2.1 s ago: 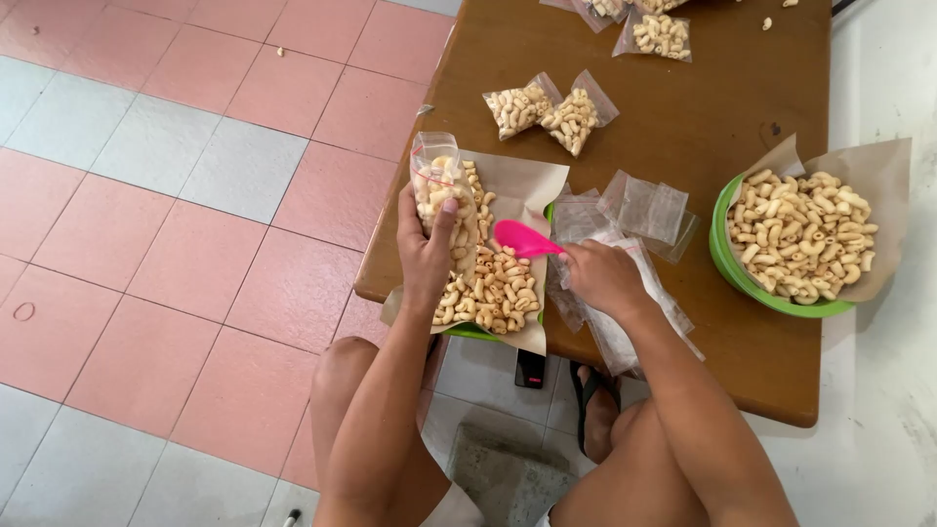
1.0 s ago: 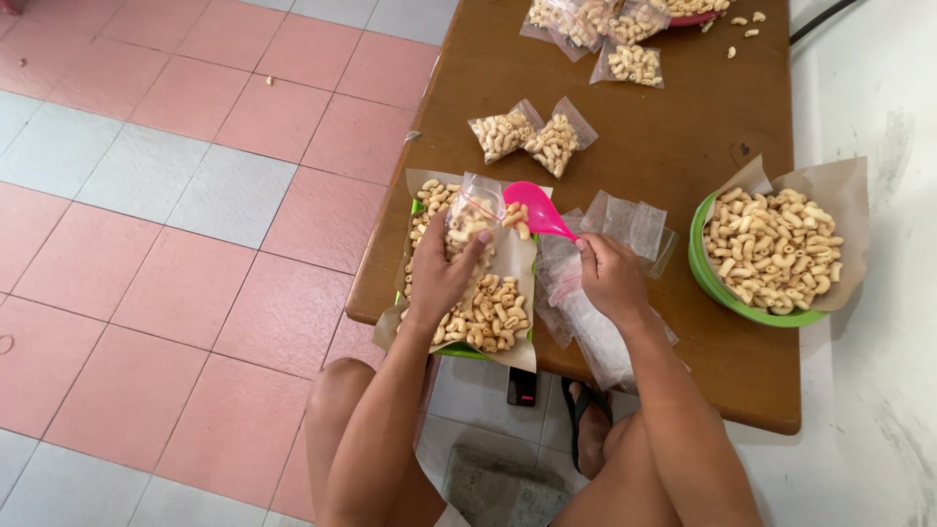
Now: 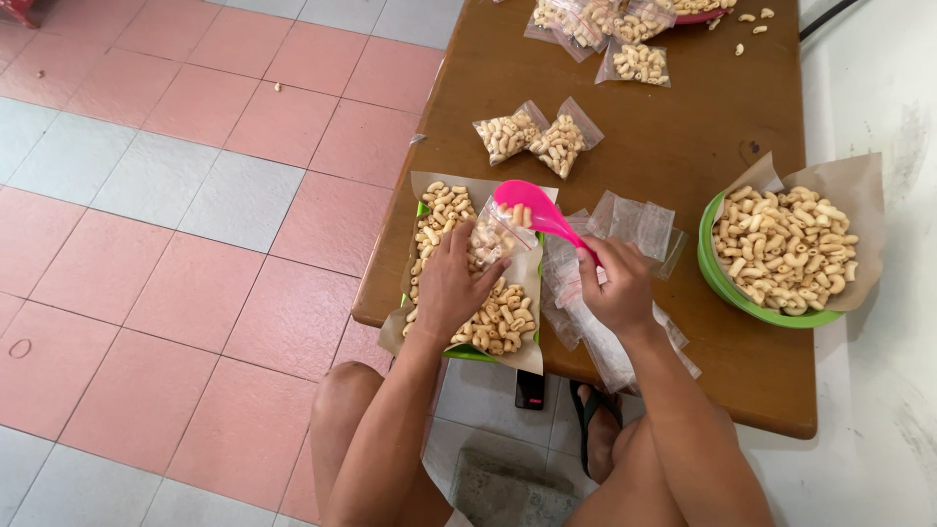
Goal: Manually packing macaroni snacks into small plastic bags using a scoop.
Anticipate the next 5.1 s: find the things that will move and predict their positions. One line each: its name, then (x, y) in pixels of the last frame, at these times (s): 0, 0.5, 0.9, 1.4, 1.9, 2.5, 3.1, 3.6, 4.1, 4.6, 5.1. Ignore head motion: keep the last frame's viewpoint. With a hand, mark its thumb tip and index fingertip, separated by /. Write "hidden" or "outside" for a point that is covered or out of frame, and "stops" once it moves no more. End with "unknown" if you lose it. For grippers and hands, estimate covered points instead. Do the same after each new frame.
pink plastic scoop: (540, 212) (575, 201) (572, 206) (560, 200) (517, 263) (531, 244) (542, 215) (553, 215) (534, 256) (512, 272) (539, 228)
small clear zip bag of macaroni snacks: (495, 239) (499, 237) (495, 236) (466, 220) (441, 217) (449, 217) (493, 240) (496, 242) (430, 212) (430, 214) (462, 228)
left hand: (512, 264)/(473, 224) (518, 260)/(480, 214) (515, 259)/(477, 212) (490, 240)/(450, 203) (463, 226)/(422, 195) (473, 229)/(429, 200) (509, 259)/(471, 222) (517, 261)/(484, 215) (445, 219)/(417, 193) (440, 220)/(418, 198) (487, 232)/(456, 213)
right hand: (577, 249)/(574, 241) (605, 253)/(598, 238) (613, 254)/(595, 248) (583, 246)/(584, 239) (553, 279)/(552, 285) (578, 262)/(573, 272) (580, 256)/(578, 245) (597, 254)/(585, 246) (563, 273)/(561, 263) (545, 279)/(537, 279) (583, 252)/(569, 245)

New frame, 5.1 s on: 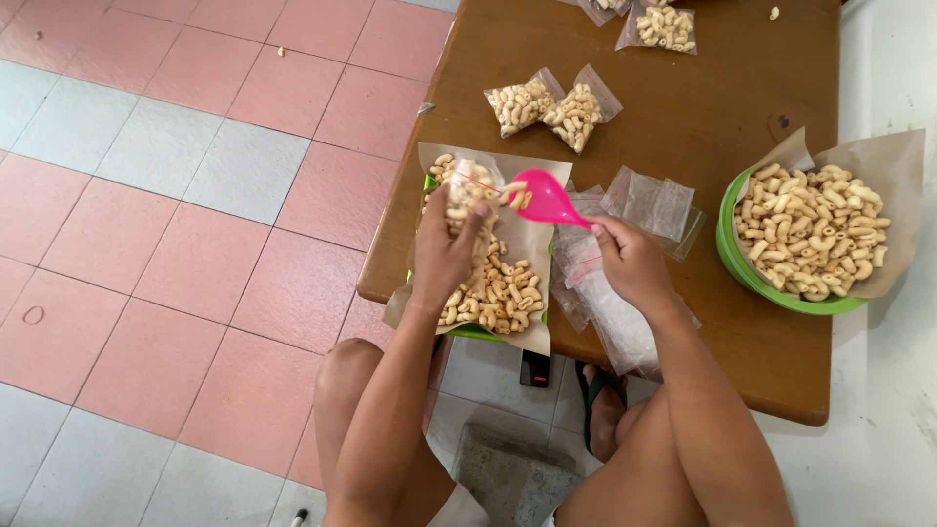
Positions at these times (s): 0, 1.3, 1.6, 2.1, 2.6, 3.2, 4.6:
pink plastic scoop: (550, 202) (545, 208) (579, 185) (575, 185) (556, 200) (559, 204) (540, 210)
small clear zip bag of macaroni snacks: (470, 201) (494, 220) (509, 215) (546, 246) (553, 259) (550, 273) (421, 243)
left hand: (496, 206)/(464, 185) (521, 236)/(488, 189) (534, 239)/(491, 185) (563, 283)/(541, 216) (571, 294)/(539, 230) (575, 305)/(552, 237) (438, 246)/(405, 209)
right hand: (596, 228)/(582, 221) (598, 235)/(579, 232) (630, 221)/(605, 220) (592, 237)/(590, 225) (572, 262)/(580, 225) (576, 255)/(579, 261) (586, 209)/(580, 210)

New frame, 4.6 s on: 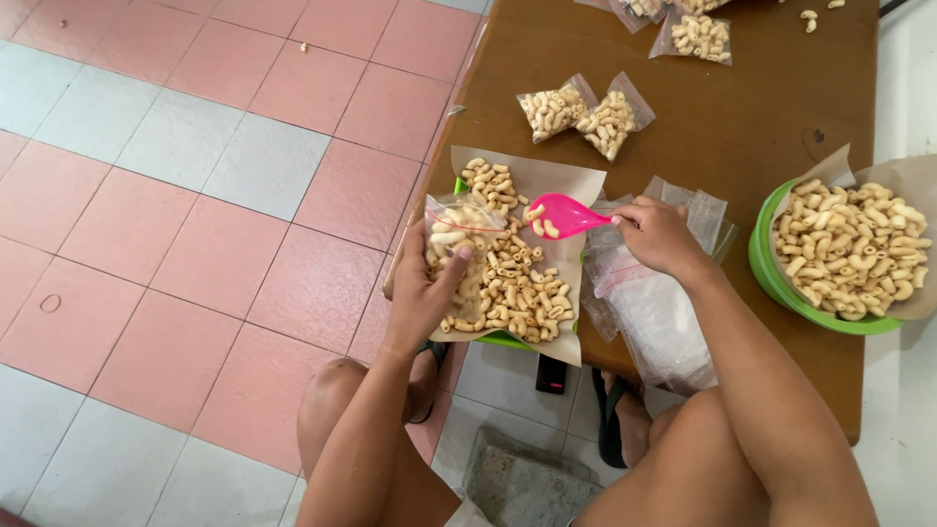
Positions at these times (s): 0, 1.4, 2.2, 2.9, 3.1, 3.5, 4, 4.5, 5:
pink plastic scoop: (570, 218) (584, 204) (558, 199) stops
small clear zip bag of macaroni snacks: (460, 249) (475, 231) (518, 258) (567, 301) (575, 304) (578, 302) (578, 304) (576, 316) (566, 291)
left hand: (479, 253)/(444, 214) (501, 245)/(462, 206) (526, 264)/(503, 234) (554, 289)/(544, 273) (573, 293)/(563, 277) (561, 297)/(558, 280) (574, 291)/(567, 274) (558, 284)/(559, 289) (546, 264)/(554, 265)
right hand: (617, 219)/(610, 220) (631, 232)/(619, 218) (551, 278)/(561, 221) (555, 297)/(554, 289) (571, 297)/(562, 284) (570, 294)/(567, 286) (575, 281)/(574, 280) (560, 293)/(560, 291) (590, 241)/(586, 244)

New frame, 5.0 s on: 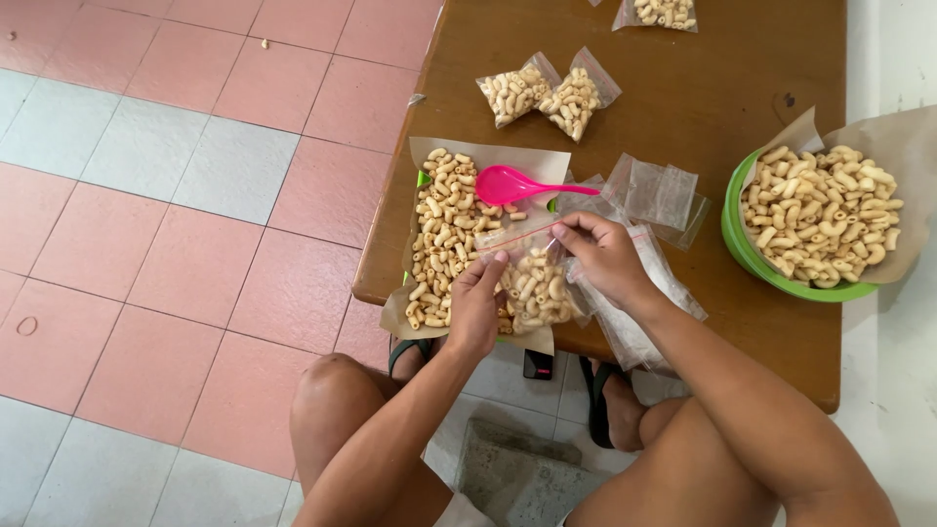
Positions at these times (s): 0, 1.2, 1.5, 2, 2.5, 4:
small clear zip bag of macaroni snacks: (533, 280) (537, 275) (537, 274) (538, 272) (537, 244) (537, 273)
left hand: (510, 254)/(519, 253) (506, 244)/(516, 238) (505, 243)/(515, 238) (503, 243)/(513, 236) (542, 267)/(521, 224) (546, 263)/(543, 263)
right hand: (554, 226)/(551, 230) (582, 236)/(582, 231) (581, 243)/(584, 239) (583, 238)/(583, 241) (563, 243)/(563, 249) (552, 256)/(557, 260)

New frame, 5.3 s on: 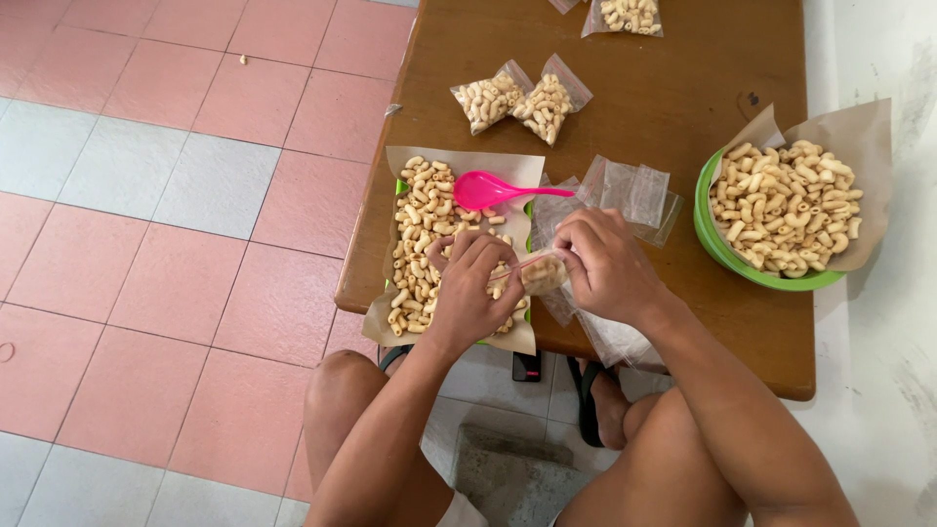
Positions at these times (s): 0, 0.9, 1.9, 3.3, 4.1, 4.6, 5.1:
small clear zip bag of macaroni snacks: (537, 272) (529, 276) (542, 273) (554, 261) (550, 258) (547, 263) (524, 291)
right hand: (556, 246)/(562, 254) (532, 260)/(536, 266) (564, 250)/(576, 254) (601, 232)/(607, 240) (602, 231)/(607, 237) (589, 237)/(594, 245) (545, 271)/(549, 275)

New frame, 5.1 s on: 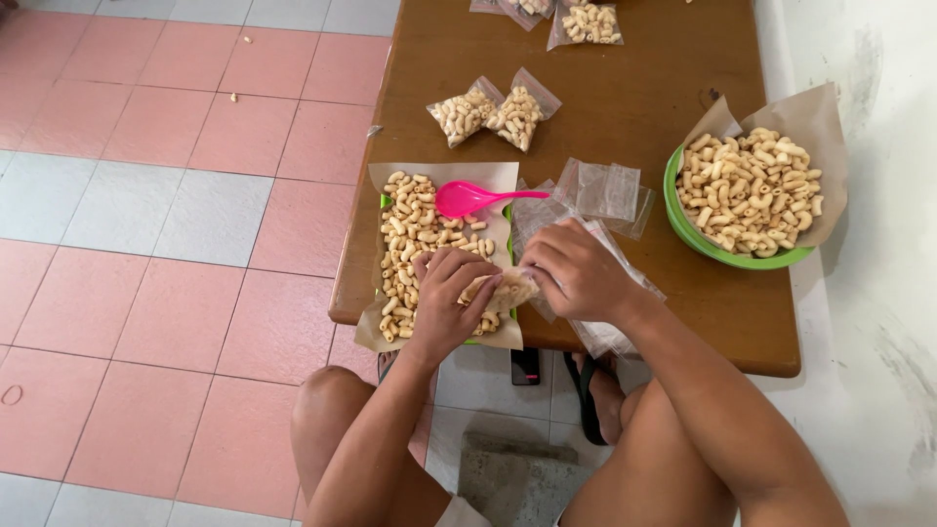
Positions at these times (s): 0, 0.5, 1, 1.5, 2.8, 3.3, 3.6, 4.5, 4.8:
small clear zip bag of macaroni snacks: (507, 288) (489, 289) (578, 237) (570, 124) stops
empty clear zip bag with red seal: (594, 287) (594, 287) (594, 287) (594, 287) (594, 287) (594, 287) (594, 282) (558, 279) (555, 285)
left hand: (501, 276)/(499, 274) (455, 265)/(455, 264) (418, 251)/(402, 235) (435, 251)/(424, 232) (495, 244)/(517, 255) (522, 247)/(536, 256) (560, 264)/(543, 259) (539, 276)/(538, 265) (552, 293)/(549, 280)
right hand: (522, 265)/(527, 270) (506, 324)/(505, 280) (596, 236)/(604, 227) (647, 190)/(656, 176) (592, 305)/(612, 295) (622, 285)/(619, 287) (608, 284)/(610, 283) (543, 277)/(546, 269) (538, 303)/(549, 291)

